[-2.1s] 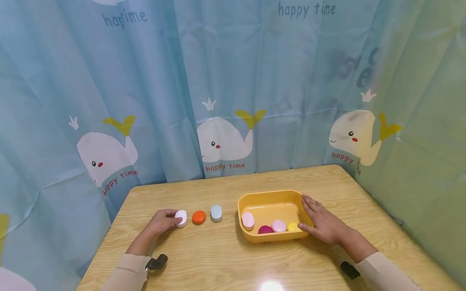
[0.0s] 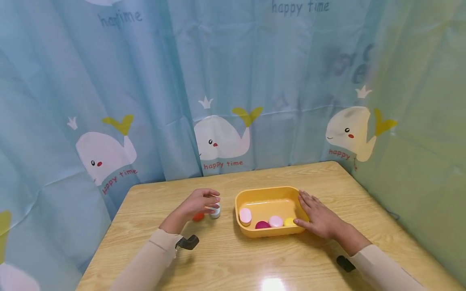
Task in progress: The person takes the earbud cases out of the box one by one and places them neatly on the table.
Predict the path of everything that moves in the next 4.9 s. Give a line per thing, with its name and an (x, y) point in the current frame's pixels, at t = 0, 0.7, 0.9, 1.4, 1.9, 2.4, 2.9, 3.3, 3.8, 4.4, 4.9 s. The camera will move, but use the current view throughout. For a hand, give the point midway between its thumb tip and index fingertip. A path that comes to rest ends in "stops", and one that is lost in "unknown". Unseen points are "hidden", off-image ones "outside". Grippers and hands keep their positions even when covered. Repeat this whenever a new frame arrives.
pink oval earbud case: (245, 216) (245, 216) (245, 216) (245, 216) (247, 220) (249, 217) (255, 214) (260, 212) (265, 209) stops
left hand: (220, 198) (241, 199) (245, 200) (260, 204) (263, 205) (261, 204) (256, 209) (255, 212) (261, 217) (265, 217) (269, 211)

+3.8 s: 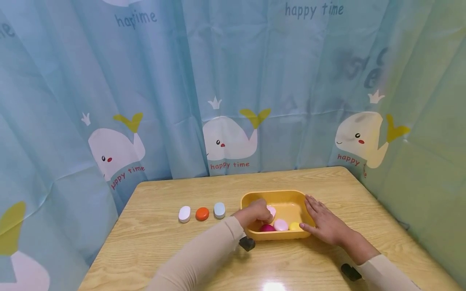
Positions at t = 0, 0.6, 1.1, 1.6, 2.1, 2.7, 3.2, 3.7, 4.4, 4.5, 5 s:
pink oval earbud case: (271, 212) (275, 212) (273, 211) (274, 208) (270, 205) (261, 202) (246, 200) (225, 204) (205, 198) (203, 197) (191, 200)
left hand: (267, 219) (271, 220) (275, 214) (277, 212) (272, 208) (263, 204) (248, 202) (228, 207) (206, 198) (204, 198) (191, 201)

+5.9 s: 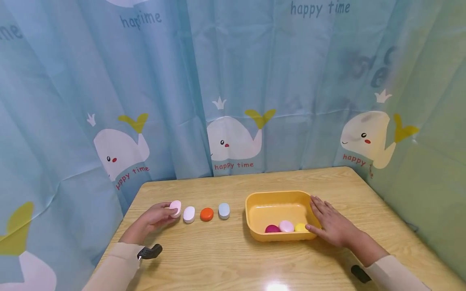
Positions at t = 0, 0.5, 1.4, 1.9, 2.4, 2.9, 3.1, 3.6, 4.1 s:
left hand: (176, 210) (173, 213) (174, 218) (172, 217) (169, 210) (179, 203) (188, 199) (210, 195) (233, 192)

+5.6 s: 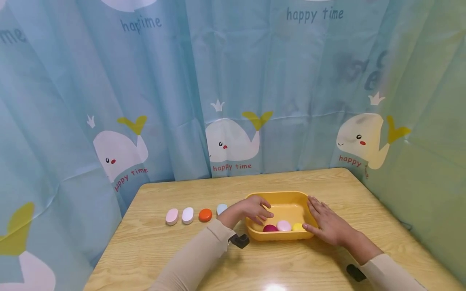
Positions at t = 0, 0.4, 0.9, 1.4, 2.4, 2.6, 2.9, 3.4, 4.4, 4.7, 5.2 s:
magenta round earbud case: (270, 229) (270, 229) (271, 229) (273, 228) (268, 221) (265, 217) (259, 212) (245, 212) (227, 225) (224, 230) (225, 236)
left hand: (272, 214) (276, 220) (277, 221) (276, 223) (271, 221) (268, 217) (263, 211) (248, 210) (229, 224) (227, 229) (227, 234)

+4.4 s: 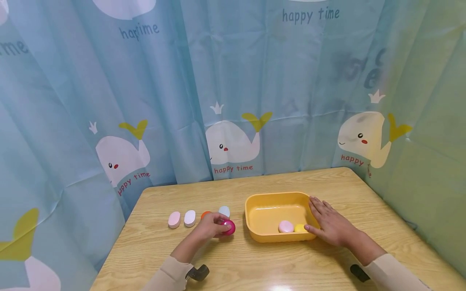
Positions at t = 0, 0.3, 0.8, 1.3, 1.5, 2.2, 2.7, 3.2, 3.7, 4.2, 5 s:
magenta round earbud case: (228, 227) (226, 232) (226, 238) stops
left hand: (231, 226) (229, 231) (229, 236) (229, 237) (229, 238) (228, 238) (228, 222) (242, 213) (257, 207) (270, 205) (283, 221)

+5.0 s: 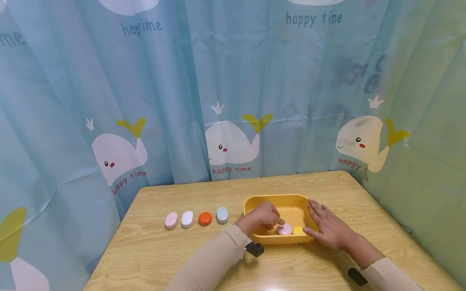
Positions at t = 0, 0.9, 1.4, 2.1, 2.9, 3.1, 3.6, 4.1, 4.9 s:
light pink round earbud case: (285, 230) (286, 229) (284, 227) (272, 218) (251, 221) (244, 224) (231, 226) (215, 233) (205, 242)
left hand: (282, 223) (285, 232) (286, 225) (275, 218) (253, 221) (247, 223) (233, 226) (217, 232) (206, 241)

